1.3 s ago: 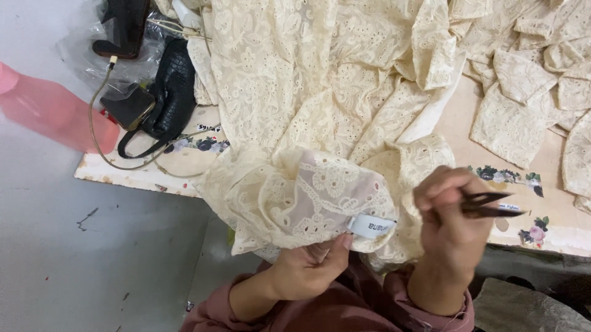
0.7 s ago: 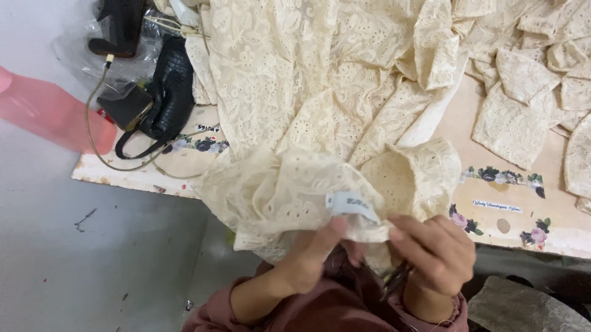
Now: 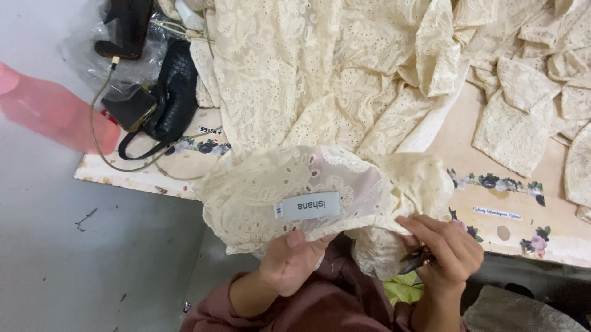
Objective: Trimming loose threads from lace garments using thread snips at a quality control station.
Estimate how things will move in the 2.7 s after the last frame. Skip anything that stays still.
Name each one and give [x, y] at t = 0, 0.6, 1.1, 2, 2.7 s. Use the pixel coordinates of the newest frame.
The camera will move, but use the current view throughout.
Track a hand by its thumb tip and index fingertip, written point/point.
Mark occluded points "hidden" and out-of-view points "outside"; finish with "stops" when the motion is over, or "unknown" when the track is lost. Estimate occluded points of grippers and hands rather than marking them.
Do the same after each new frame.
cream lace garment with label: [319, 175] [322, 175] [327, 179] [330, 169] [334, 169]
dark thread snips: [416, 261] [480, 272] [407, 294] [406, 264] [491, 317]
left hand: [300, 236]/[318, 240] [309, 239]/[335, 228] [381, 220]/[388, 242] [385, 201]/[380, 238] [370, 206]/[349, 236]
right hand: [401, 238]/[407, 222] [500, 249]/[484, 250] [402, 262]/[409, 256] [401, 229]/[409, 226] [472, 268]/[446, 271]

